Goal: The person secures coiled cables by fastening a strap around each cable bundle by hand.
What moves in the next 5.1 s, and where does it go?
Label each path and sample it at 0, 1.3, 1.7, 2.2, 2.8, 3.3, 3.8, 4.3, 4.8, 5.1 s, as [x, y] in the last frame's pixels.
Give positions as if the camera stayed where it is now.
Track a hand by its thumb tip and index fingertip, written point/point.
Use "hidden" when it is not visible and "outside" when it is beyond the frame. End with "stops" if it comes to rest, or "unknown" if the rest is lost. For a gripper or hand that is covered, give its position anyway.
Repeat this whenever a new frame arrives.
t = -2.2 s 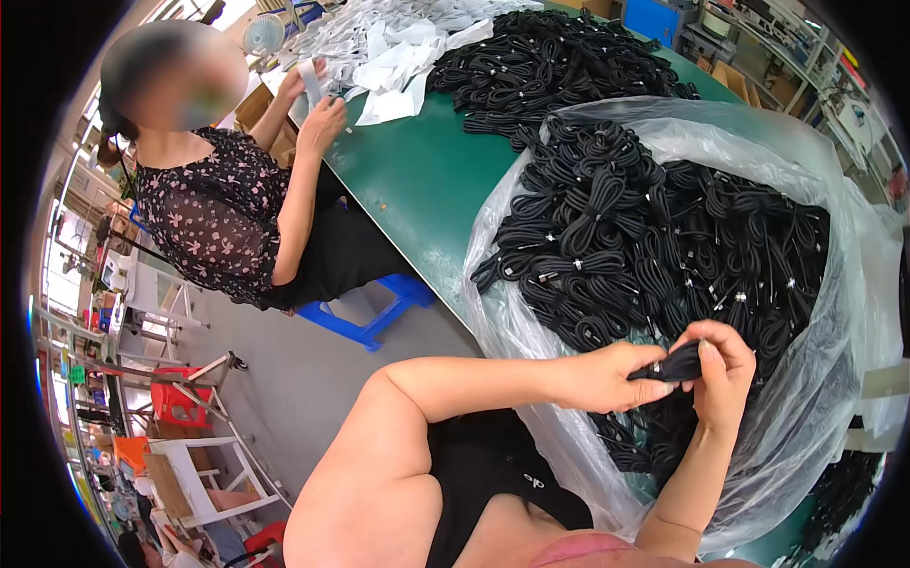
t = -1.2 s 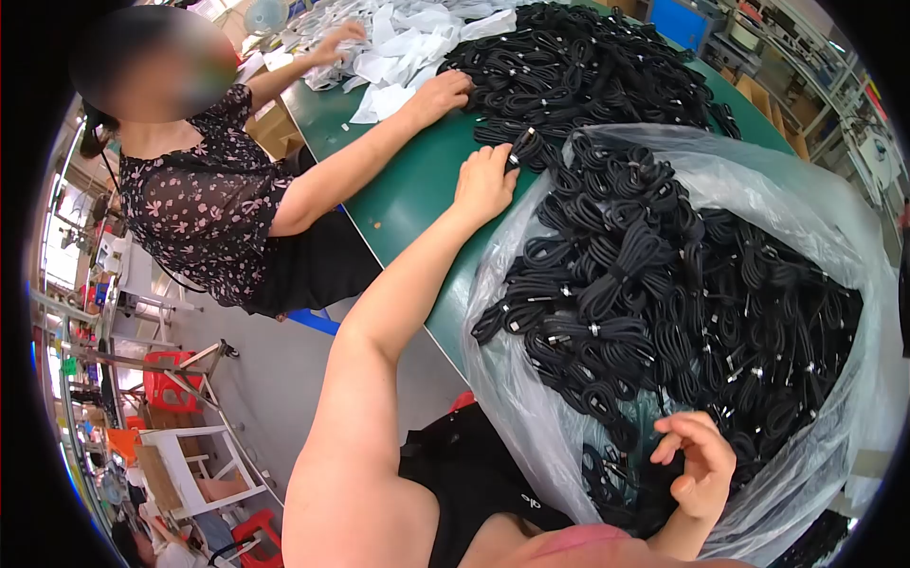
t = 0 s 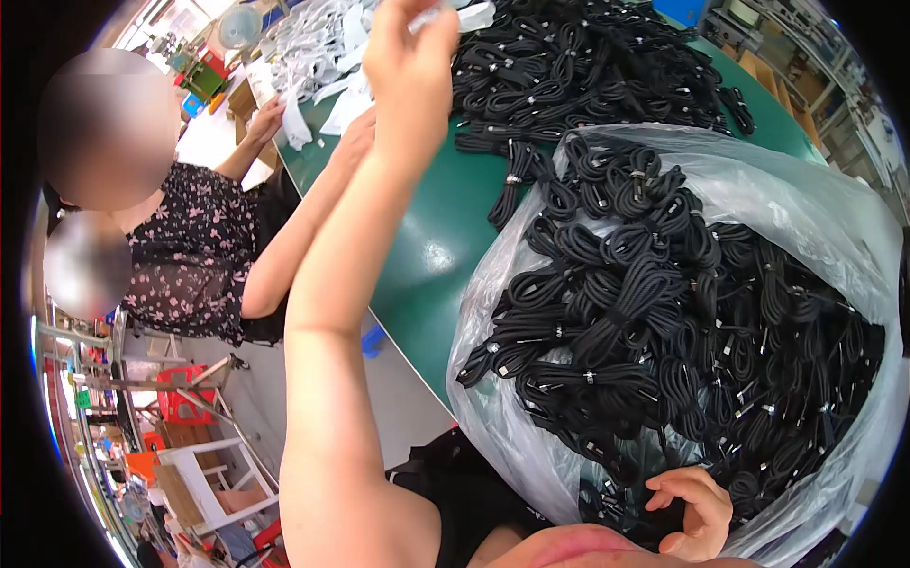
white cloth: hidden hidden [531, 541] [533, 522] [490, 496] [482, 463] stops
coiled black cable: [636, 295] hidden hidden hidden hidden hidden [621, 355] [643, 471] [612, 324] [612, 324]
left hand: [452, 15]/outside outside [418, 490]/[428, 482] [492, 467]/[505, 443] [411, 475]/[402, 471] [481, 424]/[482, 411] [570, 427]/[585, 400] [616, 491]/[631, 475] [554, 359]/[586, 375] [557, 392]/[544, 330]
right hand: [662, 554]/[664, 479] [662, 525]/[668, 487] [671, 507]/[672, 468] [667, 523]/[670, 477] [664, 524]/[667, 481] [647, 497]/[670, 466] [680, 493]/[714, 455] [691, 501]/[693, 484] [777, 469]/[763, 442] [799, 445]/[778, 425]

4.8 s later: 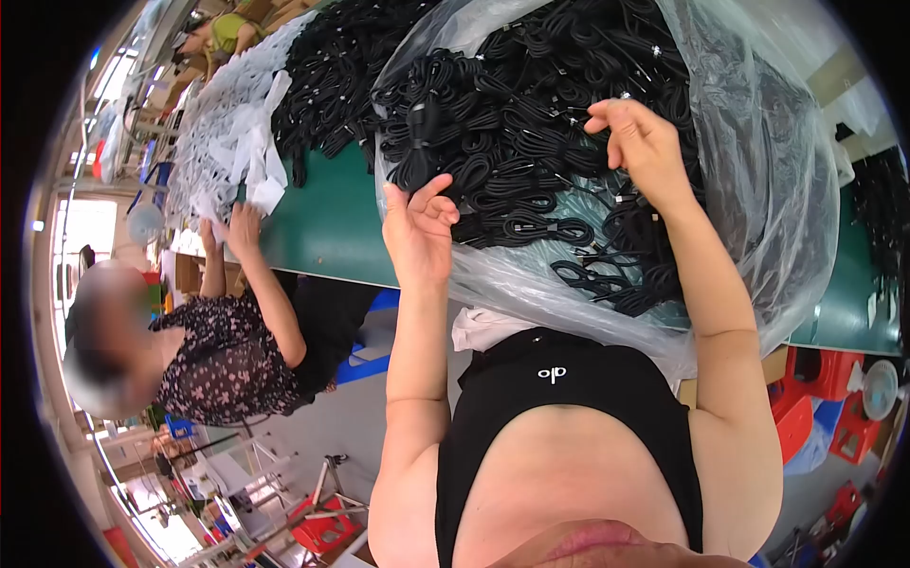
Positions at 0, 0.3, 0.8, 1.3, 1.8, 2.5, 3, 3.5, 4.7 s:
coiled black cable: hidden hidden [553, 38] [512, 51] [497, 118] [520, 127] [525, 126] [562, 144] [529, 131]
left hand: [389, 186]/[421, 182] [433, 212]/[416, 198] [491, 187]/[499, 179] [471, 116]/[527, 110] [463, 112]/[495, 89] [520, 138]/[528, 112] [516, 138]/[529, 111] [549, 167]/[567, 162] [527, 142]/[538, 127]
right hand: [611, 108]/[591, 112] [619, 85]/[599, 97] [559, 51]/[543, 18] [539, 96]/[542, 62] [541, 156]/[548, 143] [540, 156]/[551, 155] [542, 164]/[546, 148] [566, 117]/[564, 124] [556, 150]/[562, 145]

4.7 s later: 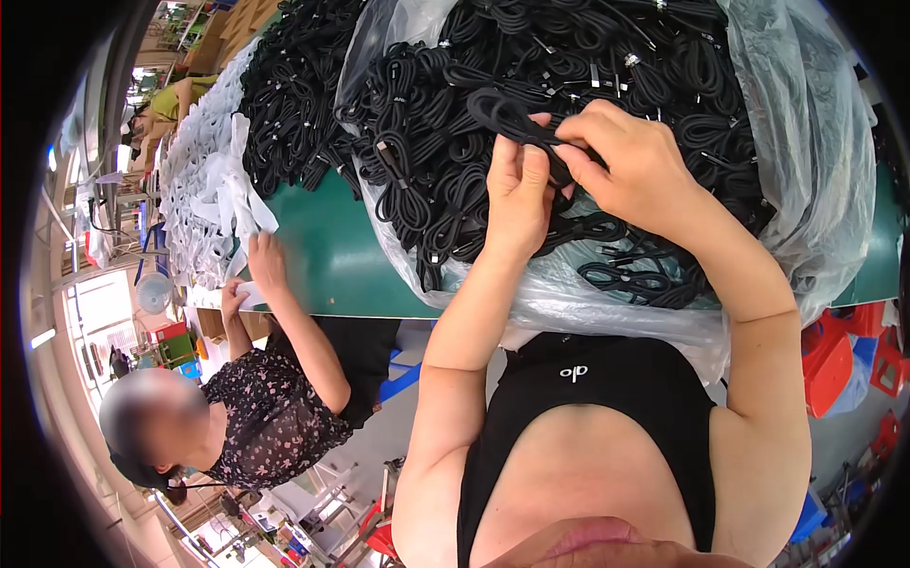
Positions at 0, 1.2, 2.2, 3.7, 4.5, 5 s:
coiled black cable: [529, 132] [585, 127] [403, 115] [416, 128] stops
coiled black cable: hidden hidden hidden [569, 166] [521, 149] [538, 139]
left hand: [529, 146]/[537, 118] [571, 183]/[561, 126] [379, 166]/[423, 105] [506, 160]/[580, 183] [502, 163]/[533, 129] [544, 172]/[561, 144]
right hand: [568, 151]/[575, 142] [610, 74]/[594, 61] [615, 68]/[602, 50] [613, 146]/[596, 141] [585, 187]/[600, 181] [575, 186]/[590, 181]

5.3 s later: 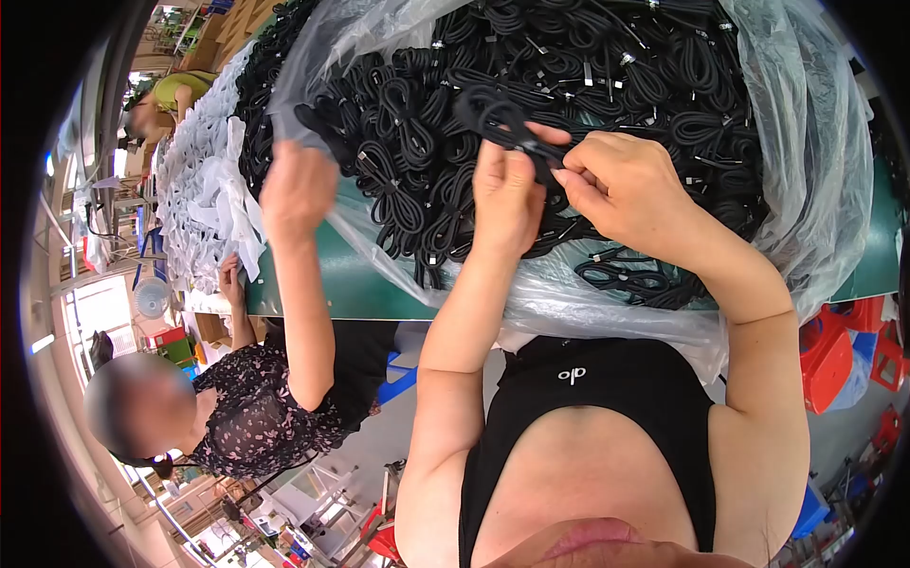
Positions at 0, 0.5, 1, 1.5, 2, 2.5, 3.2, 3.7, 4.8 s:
coiled black cable: [518, 132] [527, 132] [529, 159] [505, 132] [529, 135] [530, 130] [571, 127] [509, 106] hidden
left hand: [522, 153]/[533, 126] [525, 150]/[549, 129] [493, 150]/[549, 173] [491, 146]/[509, 122] [515, 146]/[521, 121] [525, 144]/[532, 127] [557, 161]/[549, 118] [454, 139]/[479, 115] [438, 140]/[467, 117]
right hand: [567, 181]/[584, 176] [568, 178]/[565, 157] [576, 150]/[550, 121] [570, 149]/[579, 130] [561, 154]/[568, 142] [571, 172]/[584, 164] [587, 86]/[574, 70] [618, 47]/[595, 37] [607, 187]/[596, 174]

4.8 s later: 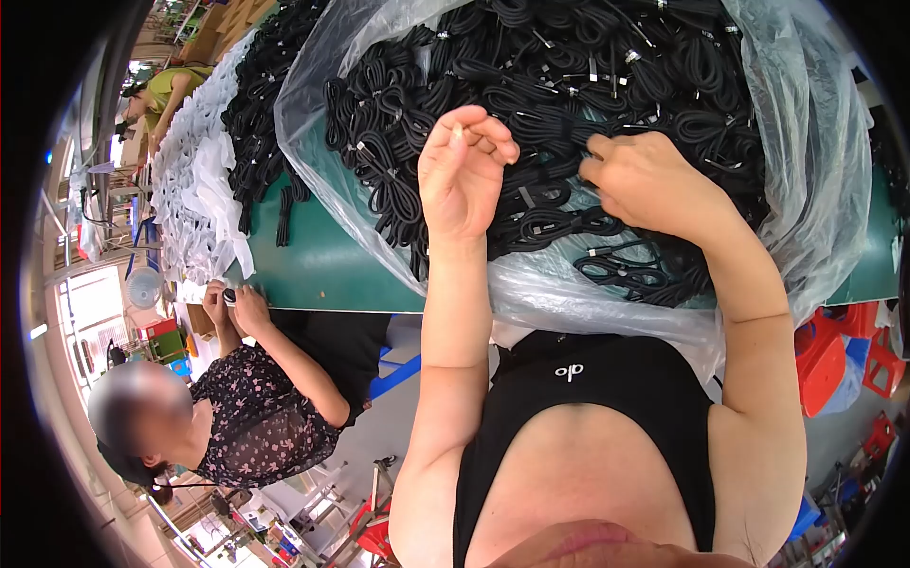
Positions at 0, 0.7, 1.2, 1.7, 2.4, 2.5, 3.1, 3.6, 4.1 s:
coiled black cable: [576, 142] [477, 128] [501, 133] [534, 138] [529, 138] [543, 144] [517, 132] [516, 132] [538, 132]
left hand: [450, 132]/[479, 111] [465, 141]/[495, 106] [503, 156]/[517, 114] [561, 178]/[563, 139] [522, 146]/[553, 117] [525, 152]/[562, 125] [505, 156]/[498, 126] [518, 139]/[525, 101] [540, 143]/[540, 103]
right hand: [612, 186]/[602, 173] [562, 180]/[560, 151] [568, 178]/[571, 170] [572, 179]/[584, 169] [574, 147]/[588, 107] [596, 108]/[603, 45] [597, 119]/[594, 78] [559, 179]/[561, 130] [566, 175]/[584, 169]

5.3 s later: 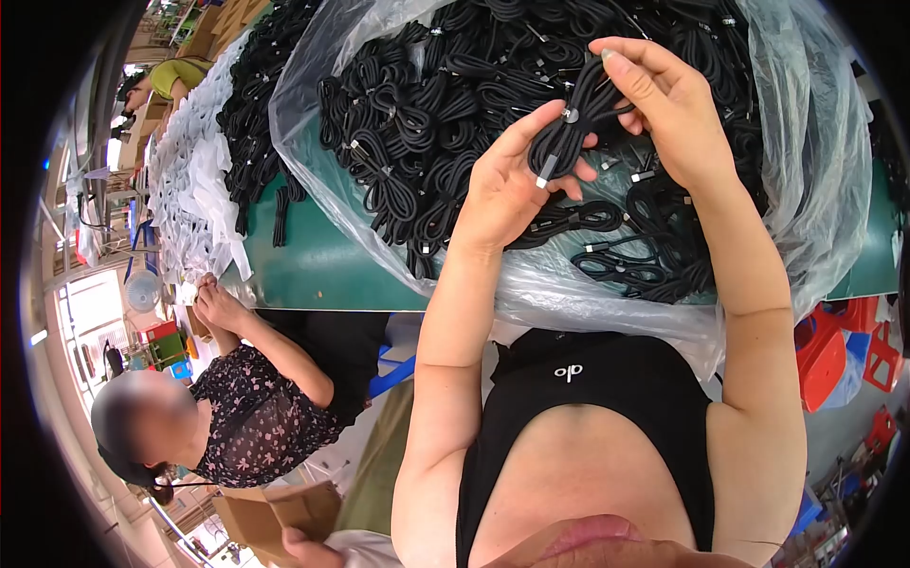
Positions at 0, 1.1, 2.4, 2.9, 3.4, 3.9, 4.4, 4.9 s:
coiled black cable: [574, 118] [617, 185] hidden hidden hidden hidden hidden hidden
coiled black cable: hidden hidden hidden [661, 237] [621, 222] [491, 156] [460, 164] [464, 183]
left hand: [525, 157]/[554, 98] [599, 212]/[614, 181] [440, 150]/[466, 123] [607, 354]/[625, 335] [590, 319]/[594, 277] [459, 151]/[488, 104] [417, 143]/[456, 109] [432, 166]/[462, 146]
right hand: [610, 62]/[587, 51] [622, 99]/[638, 126] [795, 101]/[775, 95] [658, 273]/[661, 263] [629, 248]/[627, 211] [637, 135]/[618, 102] unknown

